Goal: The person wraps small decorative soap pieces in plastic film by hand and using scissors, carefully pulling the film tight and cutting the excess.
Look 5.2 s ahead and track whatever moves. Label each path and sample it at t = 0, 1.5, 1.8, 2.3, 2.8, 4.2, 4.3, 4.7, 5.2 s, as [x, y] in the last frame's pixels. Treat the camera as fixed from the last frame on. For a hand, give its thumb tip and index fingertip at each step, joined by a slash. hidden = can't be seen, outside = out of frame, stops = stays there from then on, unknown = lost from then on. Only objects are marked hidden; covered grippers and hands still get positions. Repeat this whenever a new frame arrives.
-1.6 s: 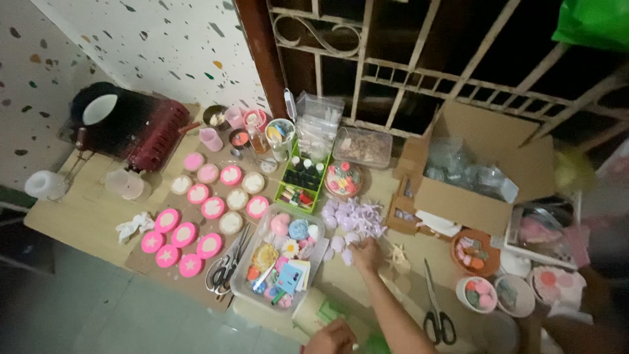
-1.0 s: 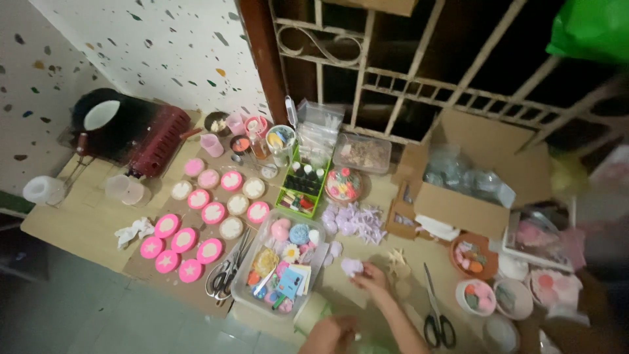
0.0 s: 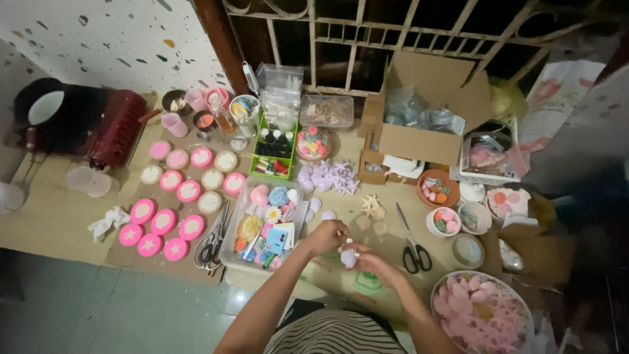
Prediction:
lavender shell-shaped soap: [349, 258] [351, 263] [350, 263] [354, 261] [354, 256] [354, 253] [354, 253] [357, 252] [356, 247]
large black-handled scissors: [412, 243] [412, 243] [412, 243] [409, 244] [415, 267] [403, 295] [403, 296] [387, 296] [381, 295]
left hand: [344, 240]/[348, 238] [348, 265]/[348, 256] [348, 265]/[348, 261] [350, 259]/[350, 256] [351, 255]/[354, 251] [349, 252]/[352, 248] [349, 252]/[353, 247] [355, 250]/[355, 243] [353, 246]/[354, 242]
right hand: [357, 254]/[343, 248] [352, 274]/[349, 266] [365, 259]/[364, 248] [419, 256]/[422, 253] [420, 286]/[427, 276] [416, 309]/[421, 296] [414, 310]/[415, 292] [395, 310]/[396, 292] [387, 308]/[390, 300]

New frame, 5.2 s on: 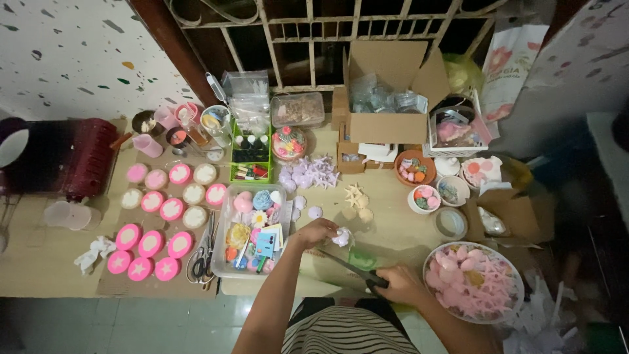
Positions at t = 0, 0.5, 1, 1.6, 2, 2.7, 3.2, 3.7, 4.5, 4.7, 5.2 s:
lavender shell-shaped soap: [341, 236] [339, 208] [342, 210] [356, 221] [369, 234] [369, 275] [360, 259] [364, 254] [369, 266] stops
large black-handled scissors: [364, 274] [391, 231] [387, 225] [393, 236] stops
left hand: [338, 235]/[339, 232] [329, 210]/[332, 209] [334, 212]/[336, 210] [344, 221]/[349, 216] [359, 232]/[367, 227] [359, 267]/[373, 267] [352, 260]/[361, 252] [362, 259]/[370, 248] [364, 272]/[375, 261] [363, 271]/[374, 257] [366, 271]/[369, 256]
right hand: [376, 288]/[378, 281] [384, 242]/[397, 245] [383, 231]/[384, 226] [377, 231]/[373, 226] [386, 236]/[382, 226] [376, 270]/[389, 258] [380, 271]/[383, 265] [377, 254]/[370, 241] [384, 256]/[372, 251] [400, 265]/[401, 256] [390, 266]/[394, 262]

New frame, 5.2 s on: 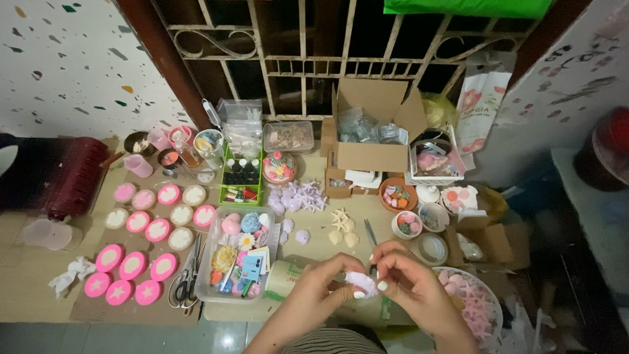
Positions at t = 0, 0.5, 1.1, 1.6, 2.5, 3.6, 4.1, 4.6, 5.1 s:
lavender shell-shaped soap: [362, 283] [366, 277] [365, 283] [361, 272] [372, 259] [359, 266] [354, 261] [351, 259] [352, 266]
left hand: [357, 288]/[359, 274] [364, 286]/[368, 270] [366, 294]/[375, 282] [361, 285]/[364, 268] [366, 271]/[367, 250] [361, 275]/[360, 258] [350, 266]/[357, 249] [348, 264]/[352, 249] [342, 265]/[350, 249]
right hand: [378, 284]/[383, 280] [379, 261]/[369, 253] [374, 280]/[366, 269] [369, 277]/[375, 268] [382, 277]/[393, 249] [366, 260]/[358, 246] [363, 259]/[357, 241] [355, 252]/[355, 243] [378, 264]/[374, 261]

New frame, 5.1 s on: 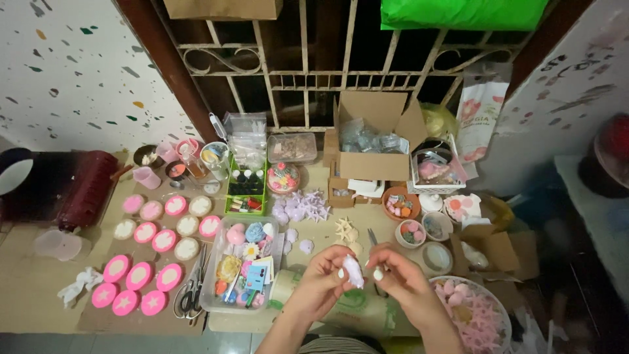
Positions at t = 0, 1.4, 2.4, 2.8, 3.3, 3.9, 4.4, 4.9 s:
lavender shell-shaped soap: [353, 271] [354, 265] [298, 219] [294, 223] stops
plastic film roll with green print: [337, 304] [337, 304] [337, 304] [337, 304] [337, 309] [340, 321] [339, 308] [334, 305]
left hand: [344, 270]/[351, 255] [355, 270]/[354, 256] [253, 306]/[257, 298] [254, 297]/[257, 294] [269, 281]/[270, 278] [286, 322]/[290, 277] [289, 330]/[293, 288] [291, 327]/[296, 288]
right hand: [379, 270]/[375, 267] [367, 278]/[357, 273] [302, 217]/[298, 213] [300, 214]/[294, 210] [392, 301]/[399, 297] [389, 351]/[391, 334] [383, 315]/[388, 290] [377, 297]/[374, 291]

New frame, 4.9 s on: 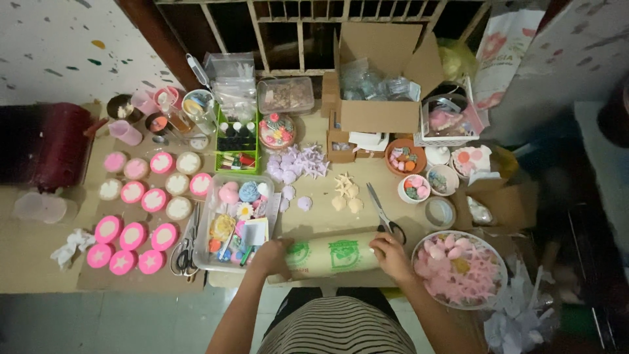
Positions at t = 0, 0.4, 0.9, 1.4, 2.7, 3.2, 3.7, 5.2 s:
lavender shell-shaped soap: [304, 204] [304, 204] [304, 204] [304, 204] [302, 198] [308, 188] [374, 202] [349, 227]
plastic film roll with green print: [330, 256] [332, 256] [332, 254] [335, 263] hidden hidden [314, 233] [350, 264]
left hand: [287, 279]/[292, 242] [287, 279]/[291, 241] [287, 278]/[290, 241] [297, 297]/[294, 270] unknown
right hand: [373, 248]/[371, 243] [380, 248]/[379, 242] [381, 245]/[379, 238] [380, 238]/[376, 232] [305, 203]/[298, 185] [310, 190]/[305, 183] [394, 203]/[373, 184] [355, 235]/[349, 212]

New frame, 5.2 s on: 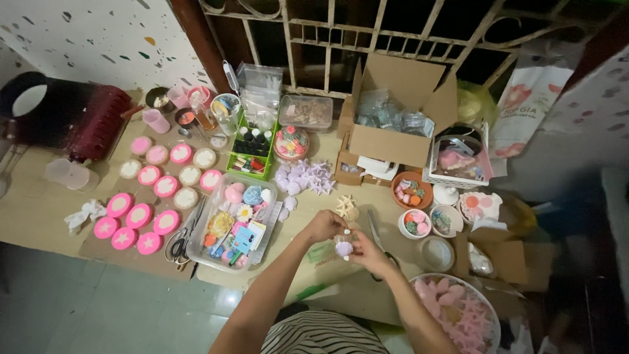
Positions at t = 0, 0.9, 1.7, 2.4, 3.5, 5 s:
large black-handled scissors: [378, 242] [378, 242] [381, 252] [410, 276] [392, 277] [360, 290]
left hand: [344, 232]/[347, 231] [342, 263]/[347, 242] [342, 262]/[343, 252] [342, 253]/[345, 249] [342, 246]/[345, 240] [340, 246]/[344, 242]
right hand: [347, 258]/[346, 233] [348, 258]/[344, 248] [383, 263]/[385, 259] [418, 298]/[427, 273] [404, 294]/[406, 273] [366, 308]/[371, 296]

